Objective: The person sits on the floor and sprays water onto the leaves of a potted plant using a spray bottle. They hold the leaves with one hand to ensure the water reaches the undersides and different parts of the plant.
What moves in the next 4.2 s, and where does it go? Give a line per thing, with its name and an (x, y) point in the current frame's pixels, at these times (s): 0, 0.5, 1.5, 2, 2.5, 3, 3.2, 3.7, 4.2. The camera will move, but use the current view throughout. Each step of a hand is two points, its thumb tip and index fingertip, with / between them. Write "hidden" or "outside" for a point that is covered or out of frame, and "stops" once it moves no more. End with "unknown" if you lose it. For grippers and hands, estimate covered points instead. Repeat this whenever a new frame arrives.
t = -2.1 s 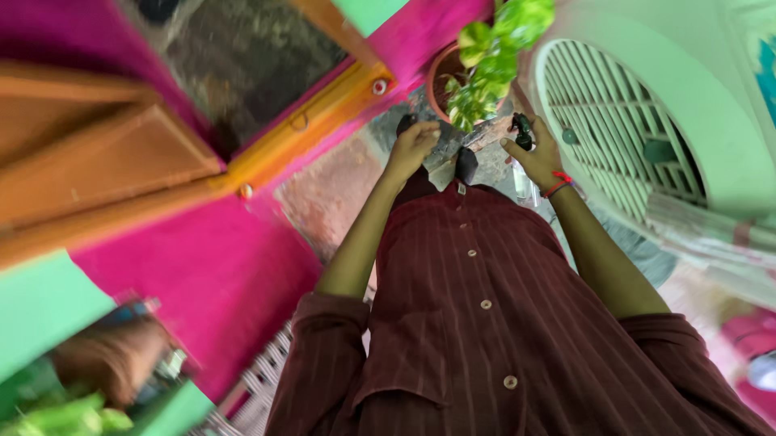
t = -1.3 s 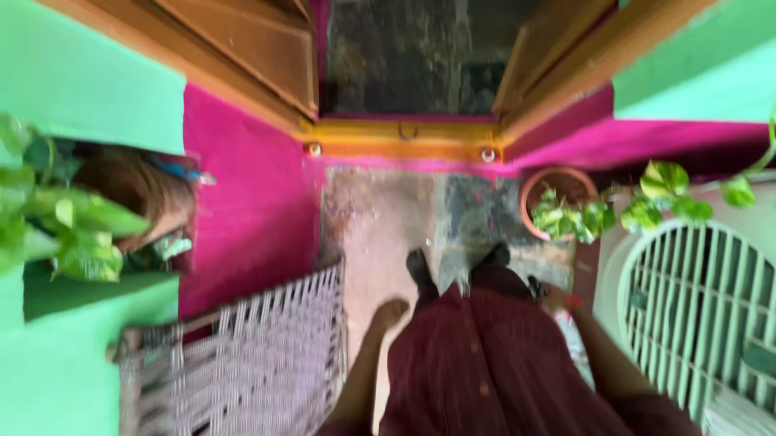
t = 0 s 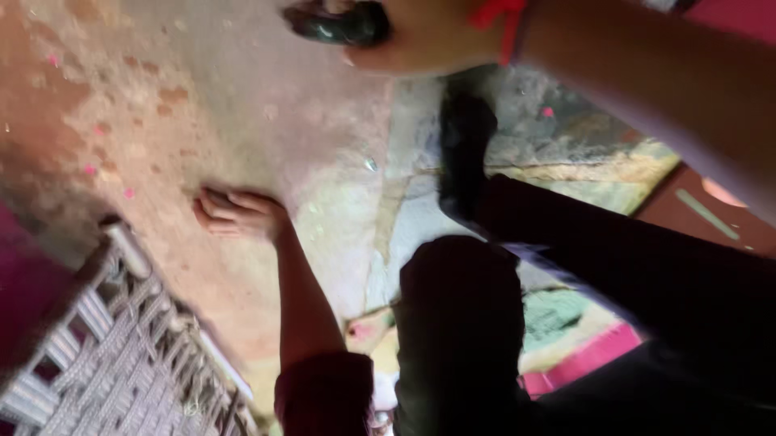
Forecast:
clear spray bottle with black trigger: (339, 24) (701, 79) outside outside outside outside outside outside outside
left hand: (233, 193)/(205, 193) (335, 321)/(312, 322) (678, 54)/(658, 69) outside (773, 47)/(756, 50) outside outside outside outside
right hand: (405, 18)/(406, 13) (657, 91)/(654, 48) outside outside outside outside outside outside outside

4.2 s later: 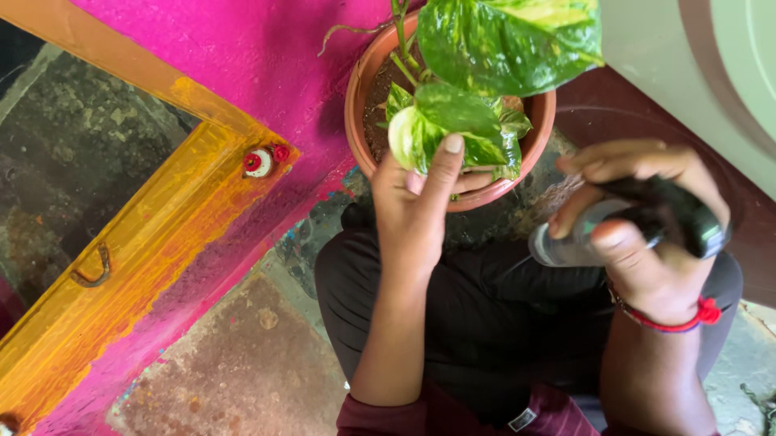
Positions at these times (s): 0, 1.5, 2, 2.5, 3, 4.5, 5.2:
clear spray bottle with black trigger: (618, 229) (565, 233) (595, 189) (521, 227) (496, 224) (561, 210) (559, 246)
left hand: (451, 148)/(455, 127) (487, 181)/(478, 141) (399, 213)/(404, 209) (440, 198)/(401, 175) (447, 199)/(425, 176) (533, 247)/(514, 220) (531, 231)/(524, 202)
right hand: (609, 237)/(611, 180) (526, 219)/(543, 205) (563, 167)/(585, 144) (491, 210)/(509, 189) (468, 214)/(478, 194) (549, 230)/(551, 158) (573, 270)/(532, 198)

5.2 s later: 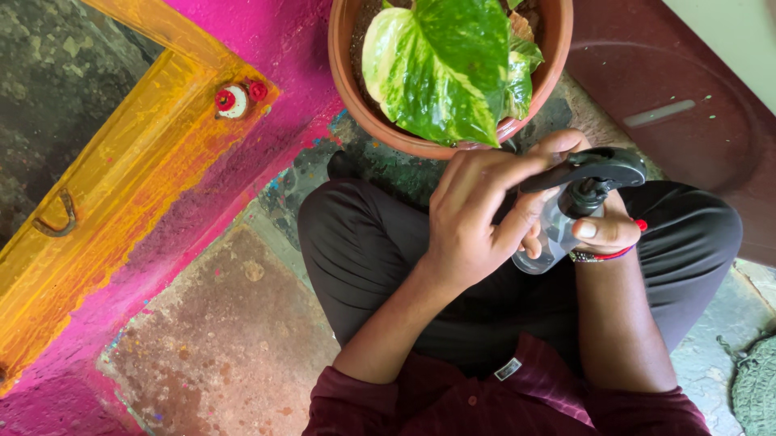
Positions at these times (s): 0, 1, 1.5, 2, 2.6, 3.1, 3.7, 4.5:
clear spray bottle with black trigger: (572, 206) (554, 168) (552, 166) (552, 165) (552, 170) (569, 162) (569, 166) (567, 181)
left hand: (544, 188)/(539, 154) (493, 115)/(489, 112) (493, 119)/(487, 92) (495, 129)/(491, 121) (493, 133)/(490, 125) (494, 137)/(488, 135) (490, 137)/(484, 137) (562, 185)/(553, 118)
right hand: (587, 231)/(545, 155) (528, 169)/(534, 116) (524, 169)/(535, 117) (523, 168)/(531, 122) (525, 173)/(531, 119) (542, 166)/(547, 149) (542, 173)/(536, 131) (541, 205)/(564, 139)

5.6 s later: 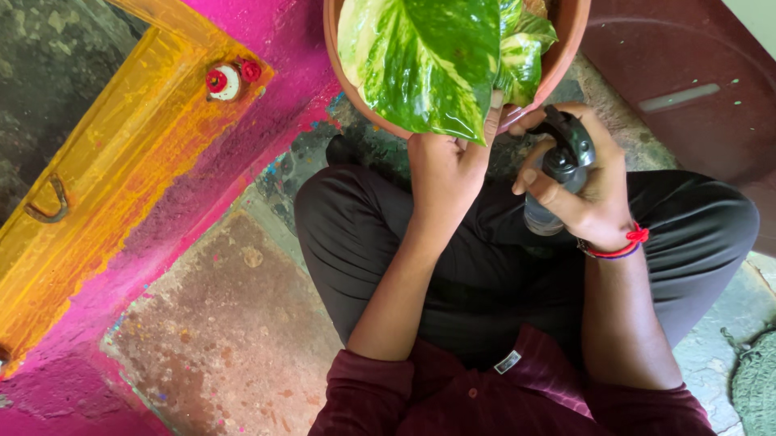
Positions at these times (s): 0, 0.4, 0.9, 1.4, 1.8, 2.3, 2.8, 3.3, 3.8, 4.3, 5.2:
clear spray bottle with black trigger: (560, 172) (554, 171) (560, 178) (570, 179) (564, 180) (571, 182) (612, 161) (589, 170) (572, 177) (562, 183) (562, 184)
left hand: (498, 103)/(481, 138) (478, 121)/(484, 142) (479, 124)/(486, 142) (477, 127)/(479, 146) (482, 123)/(488, 140) (482, 126)/(495, 139) (505, 153)/(536, 125) (482, 107)/(476, 111) (488, 115)/(486, 124) (490, 122)/(498, 124) (497, 137)/(478, 143)
right hand: (529, 174)/(539, 121) (527, 180)/(539, 119) (526, 171)/(547, 124) (535, 174)/(570, 124) (536, 174)/(555, 136) (544, 178)/(568, 139) (582, 149)/(624, 104) (558, 175)/(581, 116) (541, 167)/(552, 138) (530, 183)/(549, 136) (530, 176)/(550, 133)

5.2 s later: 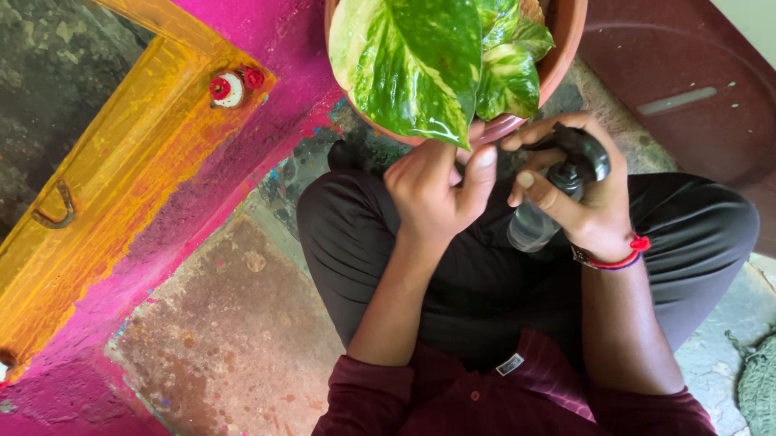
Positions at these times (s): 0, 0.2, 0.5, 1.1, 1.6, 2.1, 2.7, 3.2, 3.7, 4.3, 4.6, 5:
clear spray bottle with black trigger: (555, 188) (559, 184) (563, 184) (733, 227) (615, 224) (547, 195) (567, 189) (621, 173) (673, 145) (607, 176) (553, 181) (541, 173)
left hand: (490, 142)/(471, 148) (438, 147)/(433, 142) (434, 122)/(428, 138) (472, 105)/(397, 24) (413, 109)/(393, 72) (439, 129)/(437, 83) (476, 132)/(476, 110) (513, 145)/(486, 138) (556, 195)/(557, 173) (455, 114)/(387, 92) (435, 111)/(410, 85) (451, 116)/(442, 95)
right hand: (524, 180)/(543, 138) (524, 174)/(546, 132) (530, 169)/(553, 129) (683, 186)/outside (571, 209)/(589, 138) (507, 192)/(518, 149) (531, 181)/(547, 137) (587, 147)/(631, 96) (644, 103)/(706, 68) (562, 154)/(596, 111) (508, 174)/(522, 129) (496, 174)/(514, 131)

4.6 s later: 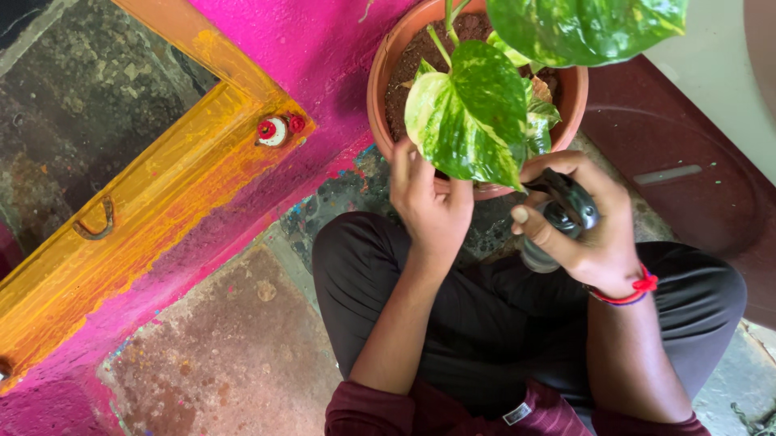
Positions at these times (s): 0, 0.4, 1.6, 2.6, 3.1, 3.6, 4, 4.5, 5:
clear spray bottle with black trigger: (557, 222) (547, 215) (549, 227) (625, 208) (645, 193) (686, 229) (619, 229) (589, 224) (595, 218)
left hand: (461, 157)/(444, 134) (473, 162)/(467, 146) (473, 160)/(467, 138) (589, 266)/(588, 204) (584, 253)/(556, 199) (596, 19)/outside (511, 122)/(527, 72) (520, 139)/(547, 90) (527, 145)/(550, 91)
right hand: (519, 213)/(532, 178) (508, 213)/(525, 179) (514, 211)/(517, 182) (610, 179)/(644, 144) (597, 201)/(652, 101) (619, 241)/(719, 131) (561, 241)/(614, 145) (541, 239)/(584, 152) (545, 225)/(570, 155)

